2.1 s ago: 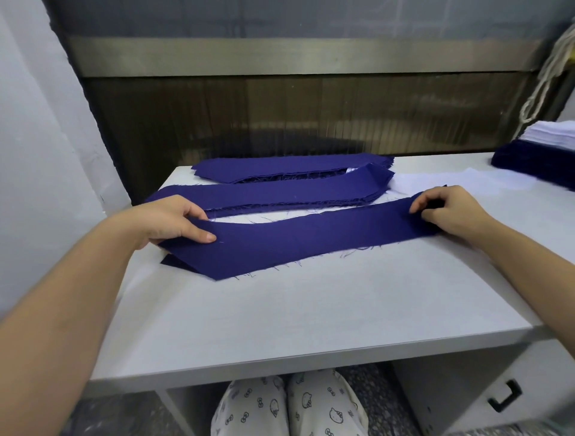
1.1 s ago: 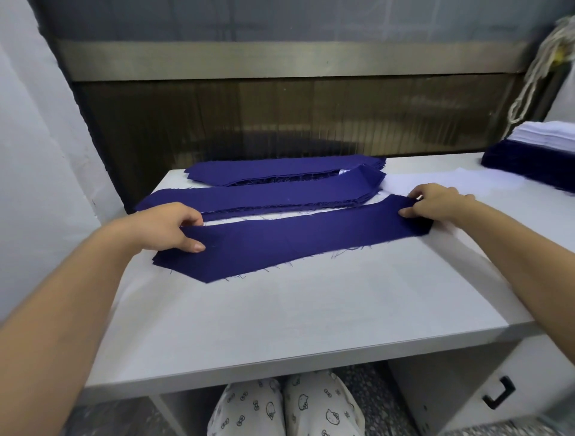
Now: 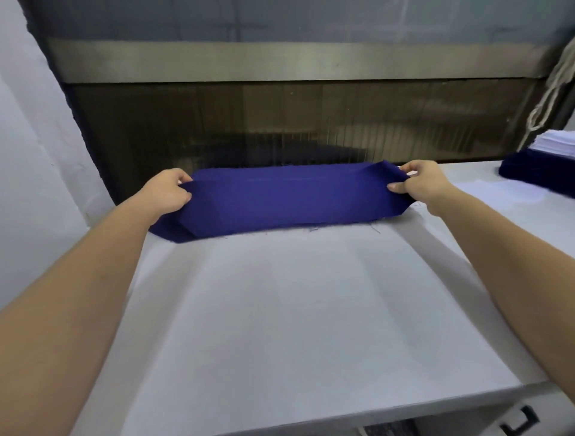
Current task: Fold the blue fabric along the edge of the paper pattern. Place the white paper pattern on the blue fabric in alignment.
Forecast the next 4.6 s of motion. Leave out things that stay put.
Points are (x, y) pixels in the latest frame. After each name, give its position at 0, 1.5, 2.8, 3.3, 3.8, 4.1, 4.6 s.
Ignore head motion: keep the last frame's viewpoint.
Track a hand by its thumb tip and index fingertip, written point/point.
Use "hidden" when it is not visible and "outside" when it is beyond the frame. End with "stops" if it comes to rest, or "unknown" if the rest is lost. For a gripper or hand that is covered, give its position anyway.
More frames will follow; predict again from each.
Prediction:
layered blue fabric strip: (292, 200) (279, 205) stops
blue fabric strip: hidden (288, 172) (294, 211) (299, 229) (305, 240) (302, 243) (304, 249)
left hand: (185, 192)/(192, 184) (251, 178)/(243, 176) (229, 216)/(221, 216) (237, 233)/(234, 225) (246, 247)/(248, 230) (243, 246)/(238, 241) (264, 227)/(242, 231)
right hand: (387, 188)/(392, 177) (330, 171)/(331, 171) (391, 199)/(381, 195) (394, 204)/(401, 217) (375, 216)/(363, 203) (389, 202)/(386, 185) (412, 200)/(413, 199)

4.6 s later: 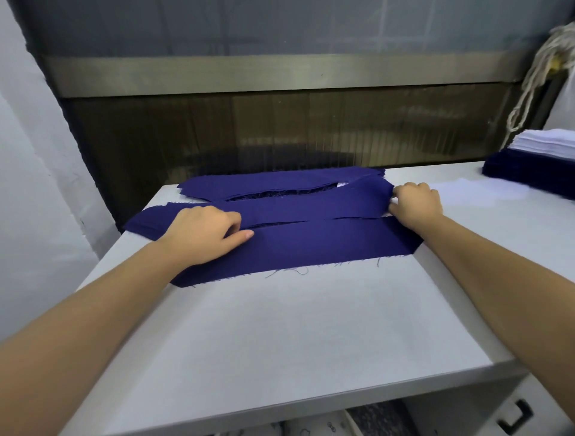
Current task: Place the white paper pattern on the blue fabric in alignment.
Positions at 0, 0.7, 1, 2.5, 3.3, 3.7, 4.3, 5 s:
white paper pattern strip: (431, 196) (451, 193) (455, 190) (310, 196) (283, 219) (293, 242) (301, 247) (301, 245)
left hand: (253, 228)/(233, 232) (303, 218)/(301, 208) (303, 217)/(301, 207) (250, 188)/(244, 177) (192, 208)/(193, 197) (189, 242)/(194, 232) (197, 238)/(201, 236) (197, 248)/(199, 243)
right hand: (397, 199)/(399, 199) (402, 192)/(396, 197) (410, 178)/(402, 181) (374, 200)/(361, 190) (379, 179)/(378, 187) (401, 211)/(400, 205) (413, 217)/(409, 218) (415, 222)/(414, 211)

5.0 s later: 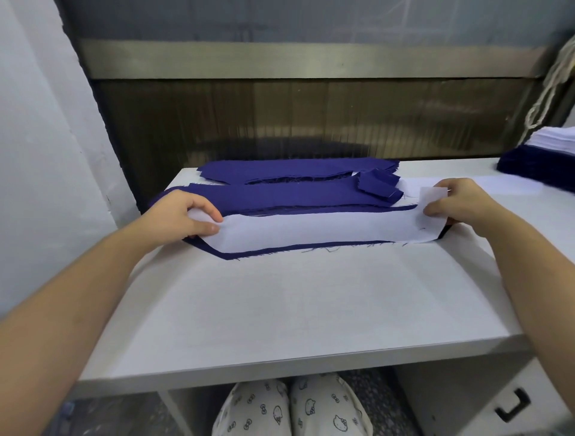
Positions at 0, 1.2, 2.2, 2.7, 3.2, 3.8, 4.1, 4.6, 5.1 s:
white paper pattern strip: (490, 185) (490, 185) (490, 185) (490, 185) (490, 185) (470, 181) (418, 165) (354, 154) (345, 169)
left hand: (219, 226)/(222, 221) (217, 227)/(224, 222) (214, 231)/(224, 229) (223, 223)/(227, 224) (280, 198)/(281, 200) (285, 196)/(288, 199) (285, 196)/(288, 199) (305, 168)/(304, 164) (293, 156)/(294, 164)
right hand: (428, 211)/(428, 201) (427, 212)/(431, 201) (430, 210)/(435, 201) (427, 202)/(423, 193) (411, 189)/(404, 188) (410, 167)/(409, 170) (438, 148)/(435, 148) (364, 152)/(362, 157) (369, 162)/(364, 171)

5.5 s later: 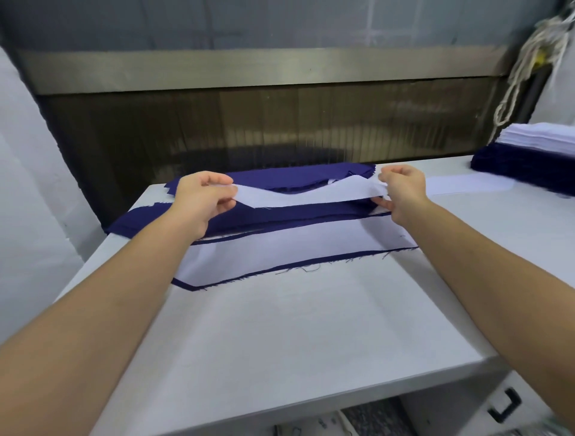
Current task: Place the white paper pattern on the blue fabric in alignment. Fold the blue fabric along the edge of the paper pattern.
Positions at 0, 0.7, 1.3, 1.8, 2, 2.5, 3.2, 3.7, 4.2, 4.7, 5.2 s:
white paper pattern strip: (310, 196) (298, 219) (290, 242) (288, 242) (289, 243) (291, 246) (291, 247) (290, 245) (282, 249) stops
left hand: (235, 187)/(232, 179) (195, 208)/(203, 197) (178, 222)/(182, 224) (176, 230)/(187, 234) (185, 231)/(186, 233) (188, 249)/(182, 244) (186, 253)/(183, 254) (176, 248)/(174, 249) (202, 203)/(198, 203) (228, 193)/(227, 182) (224, 189)/(225, 182)
right hand: (379, 177)/(381, 172) (404, 192)/(393, 183) (407, 212)/(396, 213) (415, 208)/(401, 207) (420, 208)/(403, 208) (404, 216)/(398, 216) (410, 221)/(396, 219) (406, 213)/(395, 216) (347, 189)/(341, 182) (293, 187)/(290, 179) (296, 184)/(294, 179)

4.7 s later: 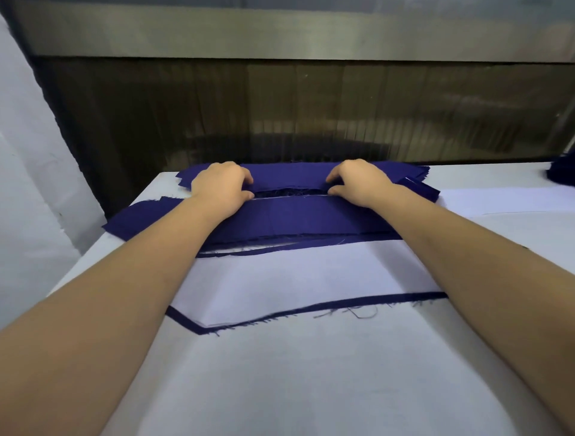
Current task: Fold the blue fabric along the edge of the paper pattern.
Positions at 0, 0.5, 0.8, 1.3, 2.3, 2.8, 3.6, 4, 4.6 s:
blue fabric strip: (296, 175) (299, 178) (297, 178) (297, 175) (300, 169) (301, 188) (319, 217) (324, 228) (330, 231)
left hand: (251, 190)/(250, 175) (246, 184)/(248, 175) (244, 183)/(247, 180) (243, 178)/(240, 176) (244, 171)/(237, 171) (240, 181)/(240, 175) (225, 197)/(222, 223) (195, 225)/(208, 214) (185, 210)/(204, 218)
right hand: (329, 188)/(325, 178) (333, 184)/(329, 178) (342, 178)/(331, 178) (337, 172)/(335, 171) (373, 152)/(359, 149) (368, 157)/(352, 154) (428, 179)/(418, 200) (457, 199)/(461, 169) (470, 215)/(463, 182)

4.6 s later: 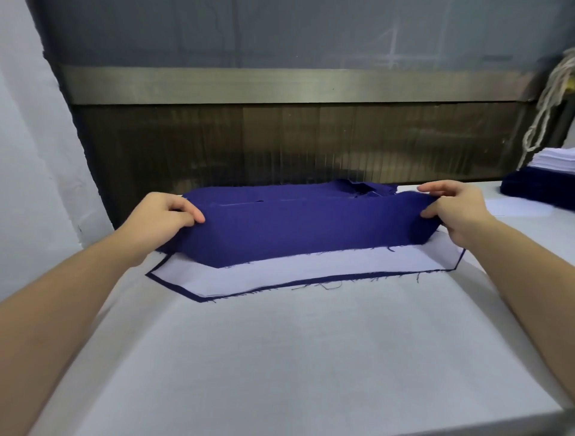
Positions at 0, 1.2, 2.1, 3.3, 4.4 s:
blue fabric strip: (305, 227) (311, 256) (313, 262) (278, 231) (279, 212)
left hand: (190, 217)/(205, 221) (189, 255)/(201, 255) (192, 268)/(198, 258) (166, 209)/(169, 197) (168, 200)/(172, 188)
right hand: (425, 217)/(416, 191) (454, 232)/(434, 231) (434, 239)/(438, 233) (370, 189)/(365, 193) (381, 190)/(384, 190)

